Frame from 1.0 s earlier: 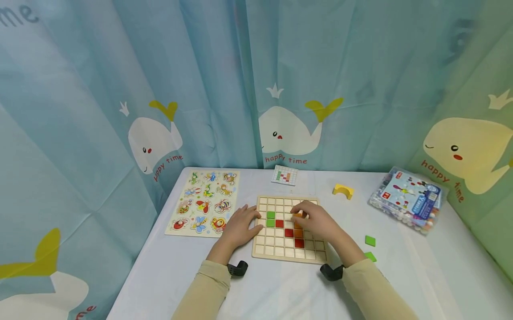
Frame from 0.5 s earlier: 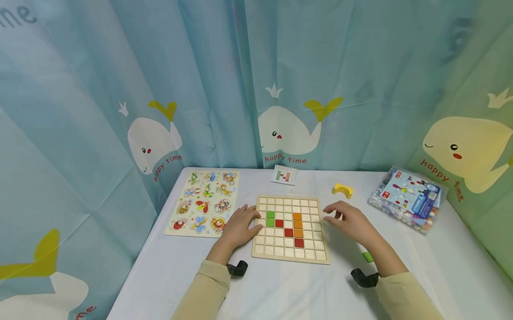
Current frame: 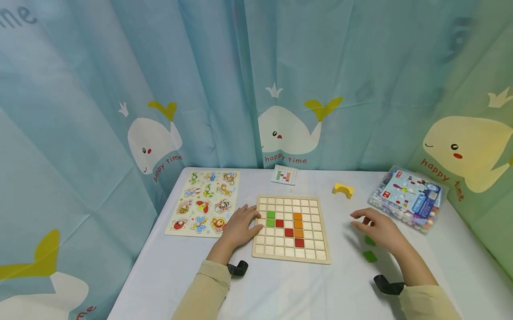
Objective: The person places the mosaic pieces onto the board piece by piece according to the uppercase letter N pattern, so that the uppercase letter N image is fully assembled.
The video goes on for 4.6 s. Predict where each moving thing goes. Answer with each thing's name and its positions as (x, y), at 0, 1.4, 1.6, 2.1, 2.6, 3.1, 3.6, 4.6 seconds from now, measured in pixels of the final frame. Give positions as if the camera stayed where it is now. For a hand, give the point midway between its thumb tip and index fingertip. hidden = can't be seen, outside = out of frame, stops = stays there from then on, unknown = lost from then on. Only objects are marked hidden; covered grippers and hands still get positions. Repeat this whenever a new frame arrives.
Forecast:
green square mosaic tile: (370, 241) (371, 240) (370, 240) (370, 239) (370, 238) (369, 238) (369, 238) (349, 225)
right hand: (361, 220) (380, 236) (379, 237) (379, 237) (379, 237) (378, 238) (378, 238) (358, 225)

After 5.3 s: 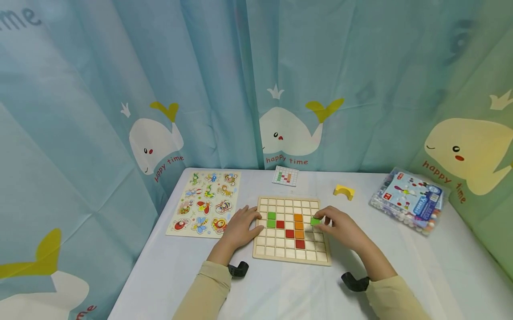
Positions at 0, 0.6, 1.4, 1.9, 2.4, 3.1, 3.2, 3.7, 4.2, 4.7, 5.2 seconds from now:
green square mosaic tile: (316, 221) (296, 220) (277, 224) (272, 227) (272, 228) stops
right hand: (325, 223) (305, 222) (286, 225) (281, 228) (280, 230) (279, 233) (279, 233) (279, 233) (288, 230) (317, 226) (349, 230)

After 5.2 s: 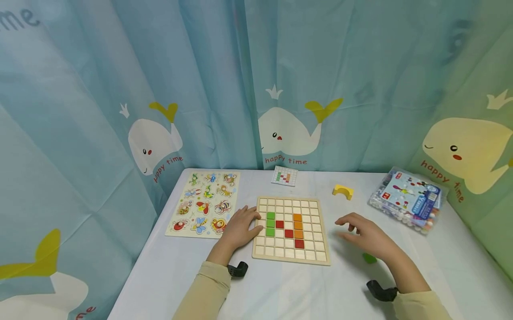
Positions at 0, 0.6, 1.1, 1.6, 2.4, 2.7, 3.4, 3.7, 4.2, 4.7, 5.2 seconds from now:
green square mosaic tile: (370, 258) (370, 258) (369, 257) (368, 256) (365, 254) (365, 253) (349, 239) (327, 232) (296, 229) (275, 235) (270, 238)
right hand: (348, 229) (371, 243) (378, 251) (378, 254) (376, 253) (376, 253) (360, 241) (338, 233) (307, 231) (286, 237) (281, 239)

